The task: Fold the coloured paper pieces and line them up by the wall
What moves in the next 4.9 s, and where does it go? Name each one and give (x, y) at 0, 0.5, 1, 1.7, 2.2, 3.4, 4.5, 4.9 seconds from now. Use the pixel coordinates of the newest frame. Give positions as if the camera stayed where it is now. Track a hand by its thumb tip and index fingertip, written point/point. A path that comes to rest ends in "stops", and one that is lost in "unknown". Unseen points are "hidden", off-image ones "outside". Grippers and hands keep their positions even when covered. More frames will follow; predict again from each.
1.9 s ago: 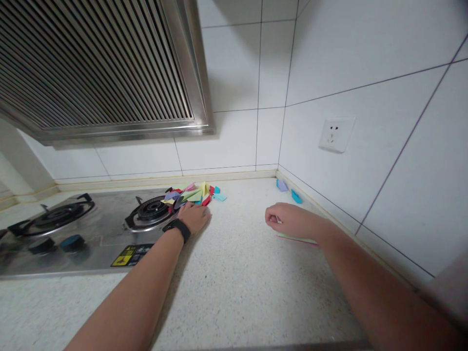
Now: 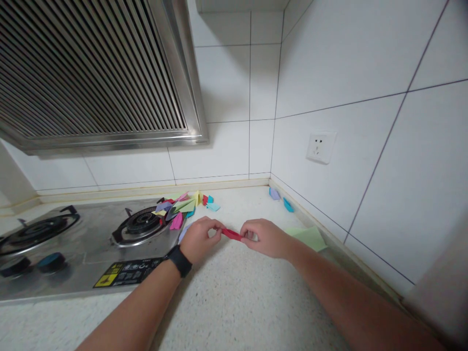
red folded paper: (231, 234) (234, 236) (234, 234) (234, 234) (235, 234) (234, 225) (234, 231) (241, 212)
left hand: (220, 231)/(225, 231) (224, 239)/(225, 238) (226, 238)/(227, 240) (227, 237)/(227, 238) (227, 237)/(228, 238) (221, 226)/(223, 224) (223, 228)/(223, 232) (220, 224)/(222, 216)
right hand: (245, 239)/(243, 239) (246, 236)/(243, 236) (244, 235)/(244, 236) (245, 235)/(244, 236) (245, 235)/(245, 235) (247, 228)/(246, 220) (250, 231)/(245, 232) (259, 222)/(250, 221)

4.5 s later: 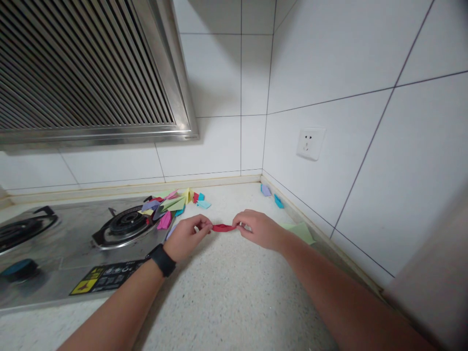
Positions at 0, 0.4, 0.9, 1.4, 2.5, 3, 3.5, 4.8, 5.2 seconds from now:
red folded paper: (223, 228) (231, 209) (274, 200) (273, 200) hidden (271, 203) stops
yellow folded paper: hidden hidden hidden hidden hidden (176, 242) (176, 242) (176, 232) (207, 229)
left hand: (212, 226)/(213, 229) (209, 222)/(212, 214) (214, 235)/(217, 236) (214, 238)/(218, 242) (214, 239)/(216, 242) (185, 225)/(184, 226) (178, 224)/(172, 229) (179, 227)/(173, 231) (204, 231)/(201, 231)
right hand: (240, 228)/(235, 229) (249, 218)/(240, 217) (279, 207)/(279, 209) (278, 209)/(281, 208) (267, 198)/(262, 196) (238, 235)/(233, 236) (240, 234)/(236, 235) (243, 232)/(240, 234) (234, 234)/(228, 226)

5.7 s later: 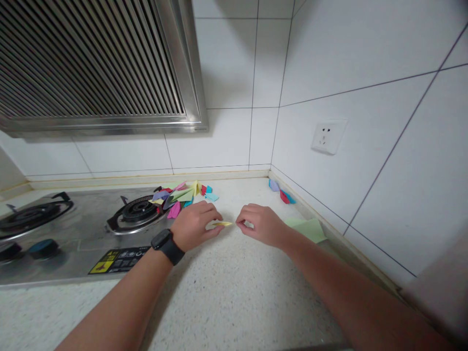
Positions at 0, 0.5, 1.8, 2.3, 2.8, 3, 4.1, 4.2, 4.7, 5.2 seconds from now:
yellow folded paper: (223, 223) (228, 218) (230, 216) (229, 215) (231, 210) (231, 214) (269, 193) (274, 193) (280, 197) (281, 196)
left hand: (222, 227)/(220, 223) (215, 219)/(216, 219) (216, 219)/(218, 218) (216, 219)/(219, 218) (221, 217)/(221, 211) (220, 217)/(222, 215) (219, 221)/(217, 225) (218, 222)/(217, 226) (218, 228)/(219, 230) (220, 233)/(219, 231)
right hand: (241, 225)/(239, 226) (248, 218)/(245, 220) (247, 217)/(244, 217) (248, 216)/(245, 216) (249, 215)/(245, 213) (249, 215)/(246, 215) (268, 209)/(270, 204) (272, 208)/(276, 205) (273, 210)/(283, 208) (272, 212)/(283, 208)

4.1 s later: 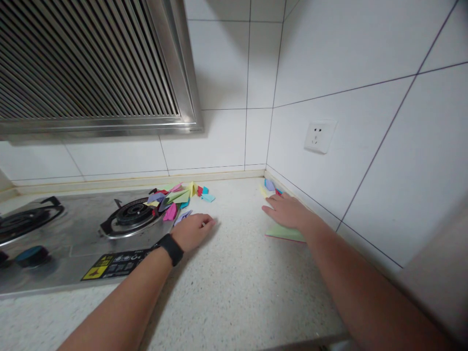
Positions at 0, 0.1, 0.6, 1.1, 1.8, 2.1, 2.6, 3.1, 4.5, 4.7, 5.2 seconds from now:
yellow folded paper: (265, 192) (269, 192) (275, 196) stops
lavender folded paper: (182, 216) (182, 216) (182, 216) (182, 216) (182, 216) (184, 216) (186, 215) (216, 222) (231, 216) (231, 216) (229, 222)
left hand: (215, 221)/(214, 225) (215, 222)/(214, 226) (214, 228)/(216, 230) (216, 233)/(216, 231) (216, 234)/(216, 228) (207, 227)/(208, 220) (179, 222)/(183, 213) (207, 225)/(214, 216) (225, 221)/(227, 224) (226, 222)/(228, 226) (226, 228)/(221, 235)
right hand: (264, 208)/(266, 203) (267, 207)/(271, 204) (269, 209)/(279, 207) (267, 211)/(278, 207) (258, 207)/(257, 205) (241, 233)/(237, 234) (245, 228)/(243, 230) (241, 228)/(237, 223) (233, 218)/(236, 220) (233, 218)/(236, 220) (231, 228)/(230, 229)

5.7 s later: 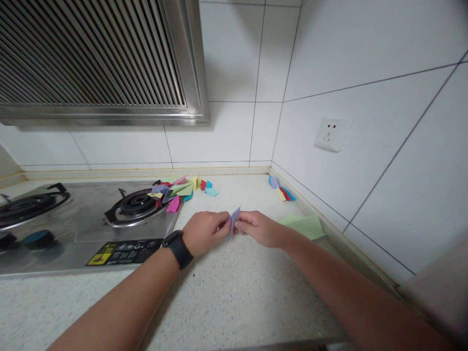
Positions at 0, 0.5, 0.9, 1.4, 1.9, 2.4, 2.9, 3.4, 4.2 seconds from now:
lavender folded paper: (234, 219) (234, 228) (235, 228) (235, 227) (234, 230) (237, 215) (237, 218) (236, 219) (229, 211)
left hand: (231, 224)/(226, 232) (231, 227)/(225, 234) (232, 227)/(226, 230) (232, 225)/(225, 231) (230, 227)/(227, 236) (230, 221)/(230, 219) (234, 229)/(233, 224) (235, 227)/(232, 226) (222, 205)/(219, 209)
right hand: (235, 225)/(232, 231) (236, 227)/(237, 236) (236, 227)/(236, 235) (236, 225)/(236, 233) (235, 229)/(237, 236) (238, 215)/(240, 224) (238, 219)/(240, 226) (238, 220)/(238, 228) (243, 219)/(243, 221)

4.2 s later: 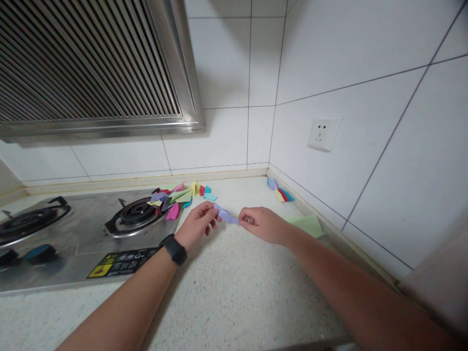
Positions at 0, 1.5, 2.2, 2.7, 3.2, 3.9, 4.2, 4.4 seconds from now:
lavender folded paper: (226, 214) (277, 195) stops
left hand: (220, 210)/(218, 213) (227, 232)/(227, 236) (227, 234)/(227, 238) (227, 235)/(228, 238) (227, 235)/(227, 239) (207, 217)/(208, 218) (180, 209)/(179, 204) (182, 209)/(182, 204)
right hand: (242, 222)/(241, 224) (270, 208)/(278, 207) (269, 211)/(279, 208) (270, 211)/(279, 206) (268, 203)/(271, 201) (247, 236)/(241, 231) stops

